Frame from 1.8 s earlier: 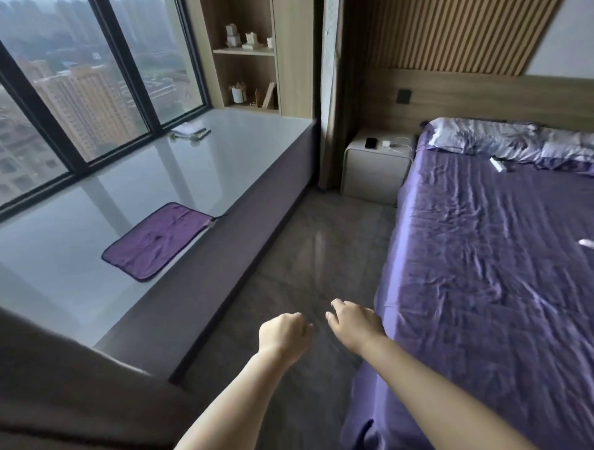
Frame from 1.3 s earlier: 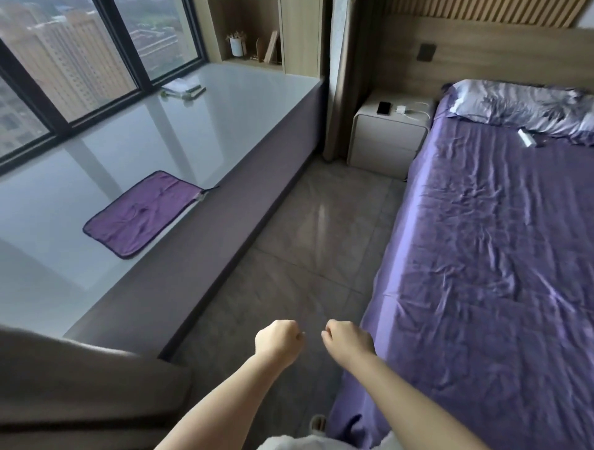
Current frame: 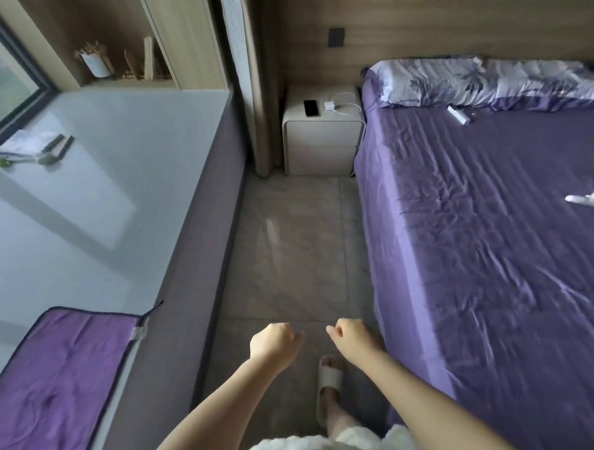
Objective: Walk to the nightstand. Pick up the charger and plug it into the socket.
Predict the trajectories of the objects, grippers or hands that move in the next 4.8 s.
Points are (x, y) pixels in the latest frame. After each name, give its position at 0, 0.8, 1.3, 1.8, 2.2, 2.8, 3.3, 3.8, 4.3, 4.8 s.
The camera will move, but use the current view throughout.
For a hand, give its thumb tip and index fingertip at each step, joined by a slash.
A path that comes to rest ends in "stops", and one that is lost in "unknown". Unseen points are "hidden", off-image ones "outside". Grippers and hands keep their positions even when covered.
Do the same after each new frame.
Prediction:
left hand: (299, 330)/(289, 346) (313, 204)/(304, 220) (306, 151)/(297, 163) (325, 120)/(321, 132) (333, 97)/(329, 108) (328, 74)/(323, 84) (333, 70)/(329, 80) (329, 73)/(326, 81) (330, 89)/(328, 96) (327, 99)/(329, 102)
right hand: (328, 324)/(346, 340) (334, 203)/(345, 213) (327, 148)/(335, 158) (343, 118)/(351, 126) (347, 98)/(356, 101) (340, 72)/(346, 81) (345, 67)/(351, 71) (339, 73)/(345, 73) (335, 88)/(338, 92) (330, 105)/(329, 102)

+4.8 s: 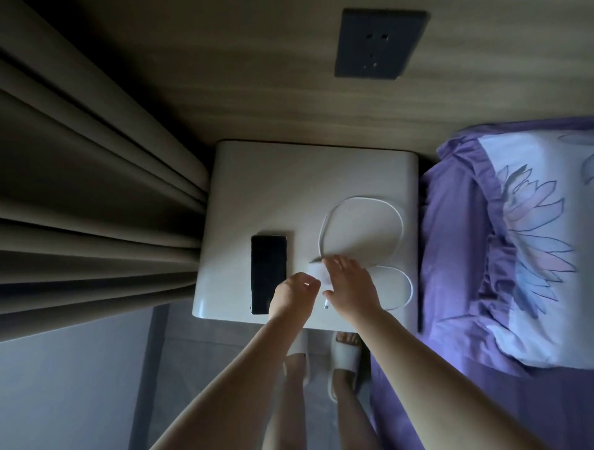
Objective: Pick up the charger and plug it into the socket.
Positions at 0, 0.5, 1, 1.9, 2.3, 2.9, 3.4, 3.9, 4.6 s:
white charger with cable: (319, 271) (328, 263) (337, 248) (385, 94) (377, 77) (374, 75) (375, 66) stops
left hand: (315, 282)/(320, 284) (302, 273)/(307, 267) (317, 266)/(310, 257) (356, 138)/(354, 125) (339, 124)/(352, 115) (324, 127)/(335, 123) (333, 121)/(341, 123) (330, 136)/(339, 141) (329, 231)/(337, 231)
right hand: (326, 288)/(325, 257) (333, 265)/(334, 246) (335, 259)/(342, 236) (382, 105)/(382, 107) (375, 84)/(365, 108) (376, 76)/(368, 86) (379, 63)/(362, 94) (383, 56)/(361, 90) (350, 255)/(345, 233)

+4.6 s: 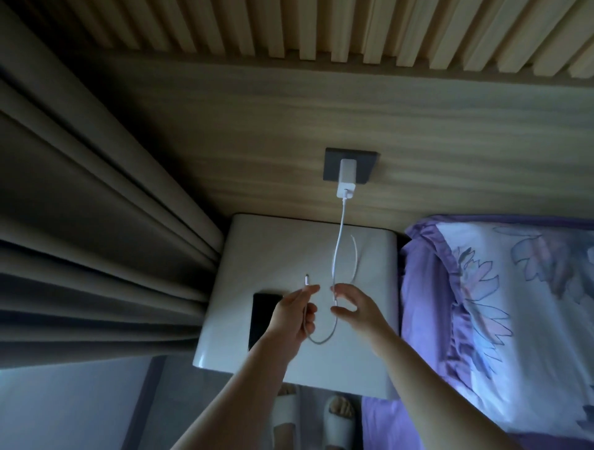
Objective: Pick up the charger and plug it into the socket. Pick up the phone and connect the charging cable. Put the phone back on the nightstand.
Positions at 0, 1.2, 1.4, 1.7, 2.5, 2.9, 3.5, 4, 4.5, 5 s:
white charger with cable: (346, 178) (300, 244) (295, 245) (278, 255) (286, 245) (303, 240) hidden hidden hidden hidden
black smartphone: (264, 318) (264, 318) (232, 354) (220, 363) (225, 372) (238, 370) (216, 395) hidden hidden hidden
left hand: (315, 290)/(321, 290) (269, 338)/(247, 326) (272, 343)/(246, 332) (271, 333)/(262, 333) (285, 315)/(287, 321) (285, 313)/(289, 318) (283, 316)/(286, 316) (262, 274)/(299, 275) unknown
right hand: (332, 312)/(329, 293) (295, 336)/(291, 340) (289, 341)/(286, 339) (297, 341)/(293, 343) (292, 340)/(293, 347) (295, 346)/(292, 352) (310, 322)/(299, 333) (327, 310)/(308, 272) unknown

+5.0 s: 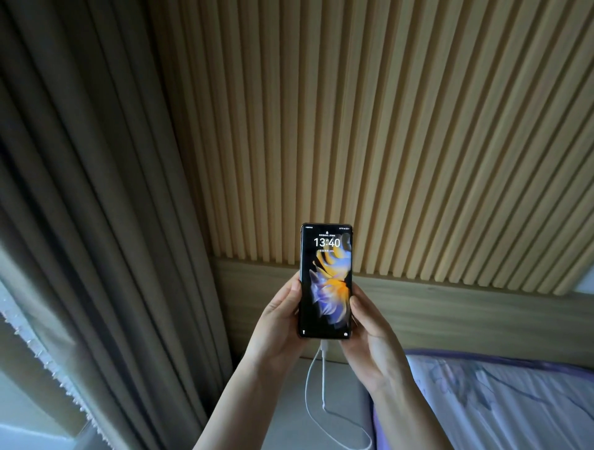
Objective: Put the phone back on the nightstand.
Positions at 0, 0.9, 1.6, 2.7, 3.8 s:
black smartphone: (326, 281) (321, 279) (308, 302) (287, 420) (280, 424)
left hand: (306, 282)/(326, 267) (302, 275)/(324, 267) (293, 298)/(314, 291) (276, 425)/(285, 416) (271, 425)/(278, 424)
right hand: (345, 296)/(327, 276) (341, 286)/(320, 273) (327, 306)/(308, 294) (299, 424)/(294, 420) (295, 438)/(287, 429)

